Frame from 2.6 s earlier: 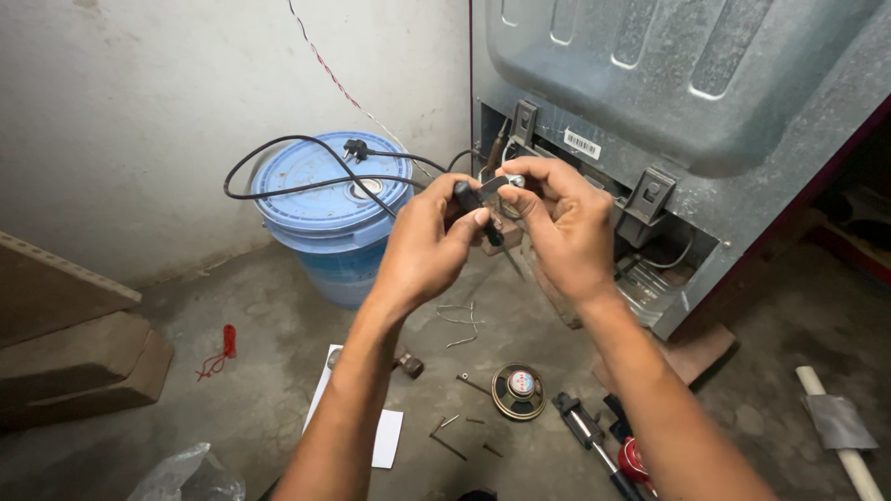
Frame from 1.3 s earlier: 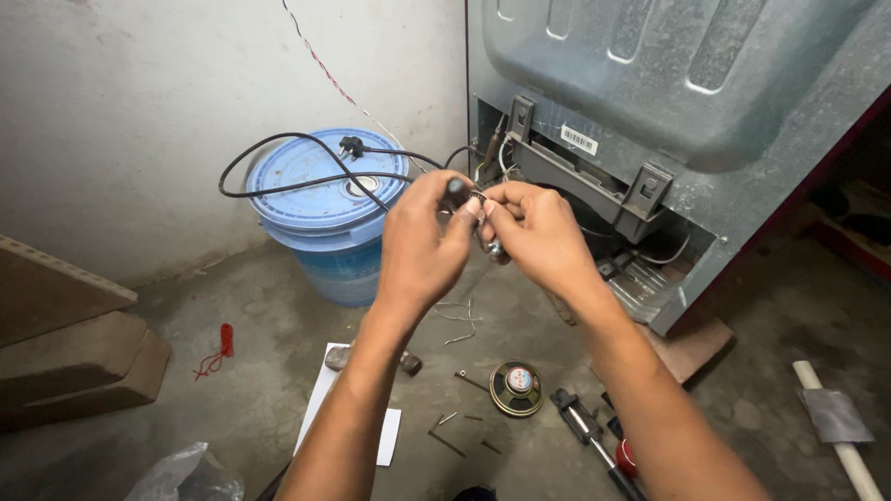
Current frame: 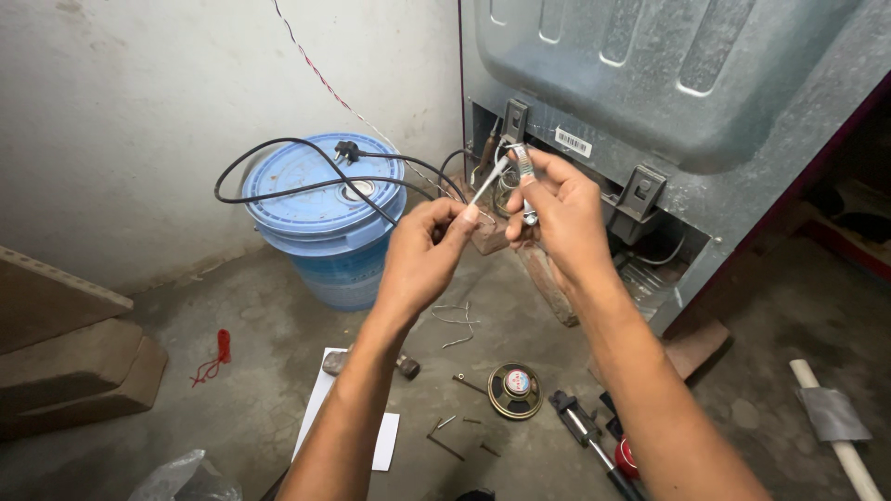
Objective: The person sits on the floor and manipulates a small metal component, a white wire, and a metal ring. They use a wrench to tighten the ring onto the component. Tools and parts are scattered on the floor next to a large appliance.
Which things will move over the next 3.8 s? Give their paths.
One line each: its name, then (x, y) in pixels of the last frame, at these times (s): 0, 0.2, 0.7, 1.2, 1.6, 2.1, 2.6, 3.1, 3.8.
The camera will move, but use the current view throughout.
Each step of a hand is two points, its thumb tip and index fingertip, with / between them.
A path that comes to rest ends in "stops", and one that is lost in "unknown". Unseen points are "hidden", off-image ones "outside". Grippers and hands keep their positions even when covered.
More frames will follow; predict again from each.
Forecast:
metal hose clamp ring: (523, 184) (500, 191) (470, 208) (463, 208) (461, 206) (457, 207) (451, 186) (451, 204) (460, 196)
black-handled flat screwdriver: (457, 220) (461, 213) (443, 208) (434, 204) (434, 204) (423, 209) (404, 214) (405, 211) (424, 226)
left hand: (475, 218)/(474, 222) (475, 214)/(482, 194) (460, 196)/(451, 170) (452, 193)/(447, 182) (448, 186)/(441, 175) (429, 200)/(434, 178) (431, 175)/(424, 168) (456, 187)/(441, 181) (467, 199)/(444, 166)
right hand: (523, 179)/(511, 157) (508, 189)/(491, 174) (478, 201)/(459, 201) (475, 200)/(455, 201) (475, 200)/(454, 200) (469, 207)/(443, 197) (473, 215)/(457, 172) (476, 222)/(461, 185) (485, 202)/(481, 176)

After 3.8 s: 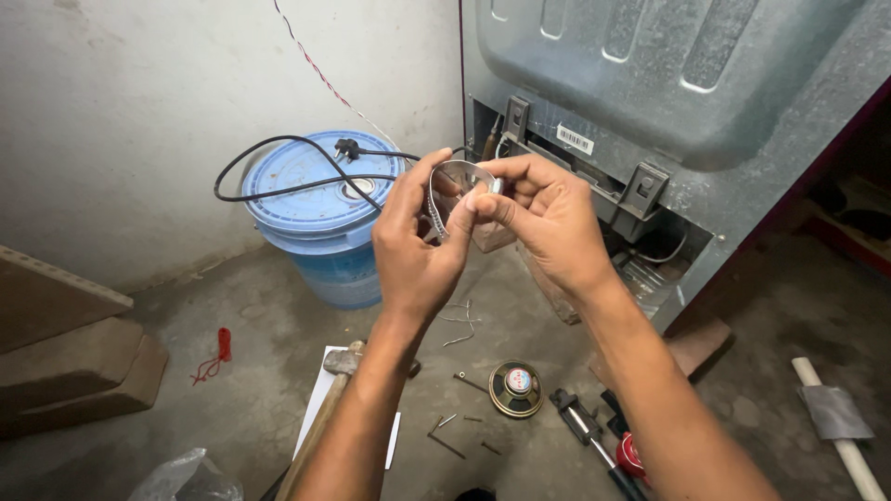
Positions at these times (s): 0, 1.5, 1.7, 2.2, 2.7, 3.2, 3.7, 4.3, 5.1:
metal hose clamp ring: (461, 192) (460, 187) (459, 201) (461, 190) (469, 179) (490, 206) (486, 214) (475, 200) (477, 208)
black-handled flat screwdriver: (425, 223) (427, 223) (426, 223) (429, 221) (442, 227) (447, 243) (444, 238) (420, 224) (422, 221)
left hand: (468, 195)/(445, 162) (483, 215)/(443, 146) (487, 222)/(451, 153) (484, 217)/(432, 132) (490, 225)/(412, 130) (477, 242)/(471, 163) (455, 236)/(471, 163) (453, 191)/(440, 178) (453, 200)/(447, 177)
right hand: (486, 199)/(482, 172) (493, 194)/(495, 186) (496, 188)/(493, 197) (501, 194)/(485, 183) (498, 198)/(487, 194) (498, 194)/(485, 179) (501, 187)/(485, 195) (511, 188)/(493, 170) (513, 179)/(497, 194)

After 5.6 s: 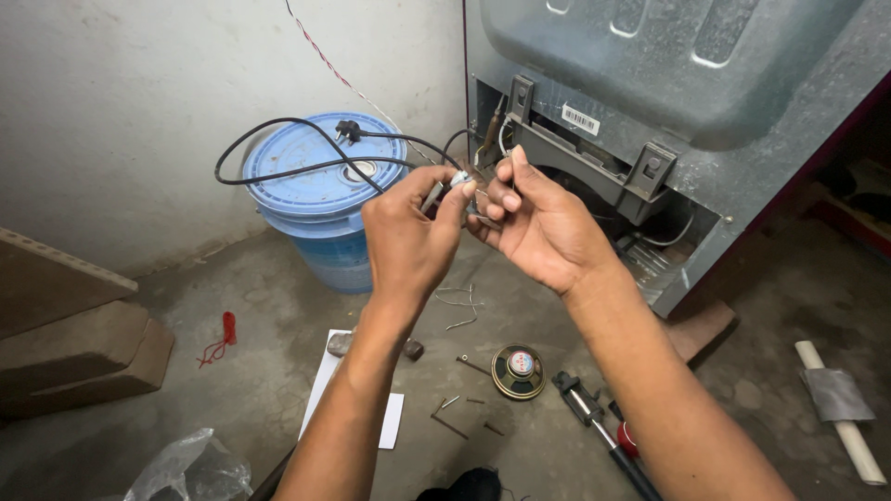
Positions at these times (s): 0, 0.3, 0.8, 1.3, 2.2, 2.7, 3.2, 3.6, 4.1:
metal hose clamp ring: (484, 195) (480, 188) (481, 185) (473, 188) (476, 191) (465, 181) (478, 192) (479, 190) (472, 178)
black-handled flat screwdriver: (425, 207) (426, 212) (416, 204) (419, 209) (412, 195) (403, 191) (433, 197) (411, 192) (407, 187)
left hand: (465, 183)/(456, 174) (456, 182)/(450, 182) (460, 172)/(449, 152) (448, 172)/(446, 171) (453, 165)/(458, 160) (443, 153)/(441, 148) (469, 165)/(466, 161) (465, 166)/(467, 154) (454, 154)/(456, 152)
right hand: (524, 151)/(509, 177) (516, 149)/(502, 180) (515, 155)/(499, 182) (507, 157)/(491, 191) (511, 158)/(495, 176) (488, 173)/(481, 159) (486, 188)/(470, 168) (486, 187)/(478, 200) (485, 213)/(468, 137)

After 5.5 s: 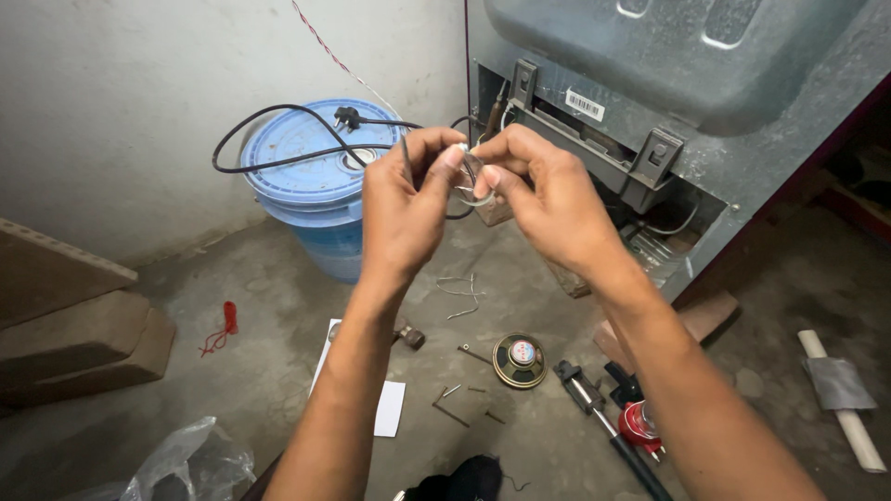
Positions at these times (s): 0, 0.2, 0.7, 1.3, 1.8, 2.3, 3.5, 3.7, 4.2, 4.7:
metal hose clamp ring: (473, 177) (466, 174) (475, 178) (480, 172) (493, 179) (514, 194) (518, 194) (514, 193) (513, 183) (510, 192)
black-handled flat screwdriver: (412, 181) (406, 192) (414, 193) (455, 198) (463, 209) (453, 197) (468, 213) (470, 219) (455, 201) (460, 208)
left hand: (453, 151)/(458, 141) (445, 145)/(450, 139) (457, 149)/(461, 144) (512, 213)/(464, 129) (522, 202)/(488, 147) (507, 180)/(493, 150) (501, 196)/(506, 184) (508, 197)/(505, 192) (501, 180)/(502, 161) (494, 189)/(507, 160)
right hand: (482, 171)/(474, 161) (482, 173)/(479, 157) (486, 178)/(476, 166) (495, 174)/(480, 158) (525, 134)/(477, 135) (544, 133)/(496, 136) (559, 135)/(472, 159) (546, 140)/(472, 163) (547, 126)/(479, 167) (549, 133)/(468, 152)

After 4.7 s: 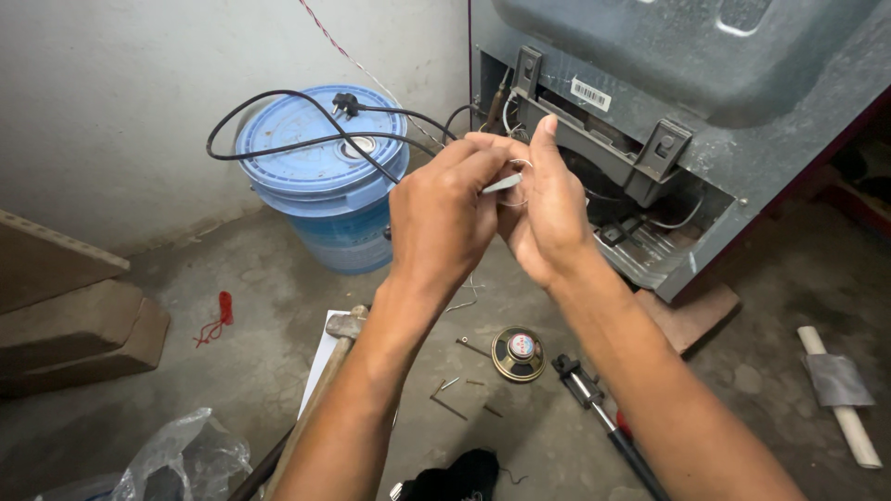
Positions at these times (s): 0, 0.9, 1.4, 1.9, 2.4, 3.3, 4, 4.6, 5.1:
metal hose clamp ring: (514, 182) (522, 164) (505, 178) (489, 171) (502, 174) (536, 162) (538, 163) (539, 160) (517, 161)
black-handled flat screwdriver: (462, 199) (438, 183) (448, 183) (442, 181) (453, 181) (452, 159) (439, 189) (440, 193) (433, 200)
left hand: (498, 179)/(512, 148) (491, 147)/(492, 125) (490, 164)/(480, 137) (470, 159)/(472, 127) (470, 173)/(494, 129) (480, 137)/(457, 152) (500, 156)/(484, 167) (498, 154)/(486, 156) (482, 147)/(488, 168)
right hand: (556, 121)/(470, 140) (571, 105)/(486, 118) (520, 131)/(477, 126) (505, 153)/(480, 162) (518, 149)/(494, 150) (548, 123)/(514, 138) (543, 116)/(518, 151) (566, 103)/(506, 141) (539, 124)/(509, 153)

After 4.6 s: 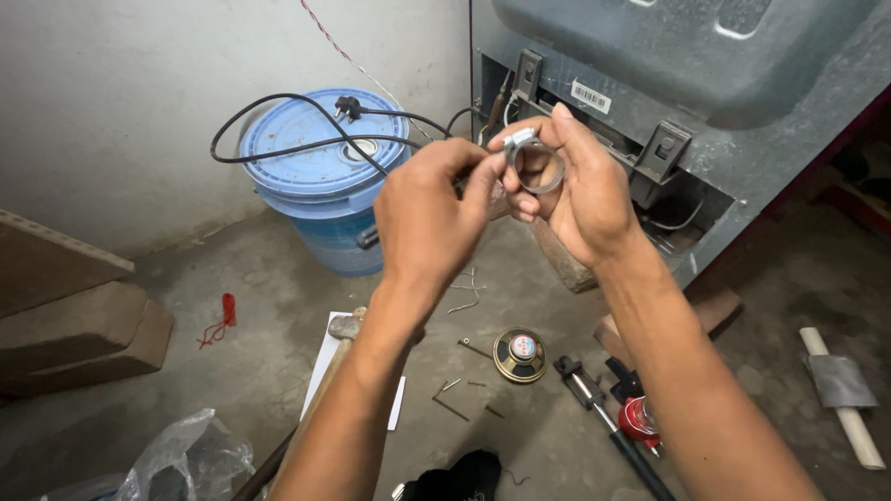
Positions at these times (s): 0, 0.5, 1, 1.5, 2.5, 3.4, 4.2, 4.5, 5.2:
metal hose clamp ring: (536, 163) (514, 163) (517, 169) (518, 167) (509, 163) (506, 164) (512, 162) (521, 159) (537, 158)
black-handled flat screwdriver: (439, 195) (432, 202) (472, 204) (467, 200) (457, 197) (458, 188) (454, 223) (456, 186) (441, 194)
left hand: (495, 157)/(483, 159) (480, 150)/(486, 171) (478, 191)/(486, 170) (494, 171)/(488, 169) (487, 160)/(482, 171) (492, 158)/(495, 183) (478, 154)/(484, 188) (481, 146)/(479, 160) (497, 168)/(498, 154)
right hand: (561, 107)/(503, 144) (535, 127)/(506, 156) (533, 129)/(518, 158) (534, 131)/(518, 158) (522, 129)/(503, 158) (510, 130)/(509, 169) (501, 144)/(493, 158) (539, 120)/(517, 146) (552, 114)/(535, 145)

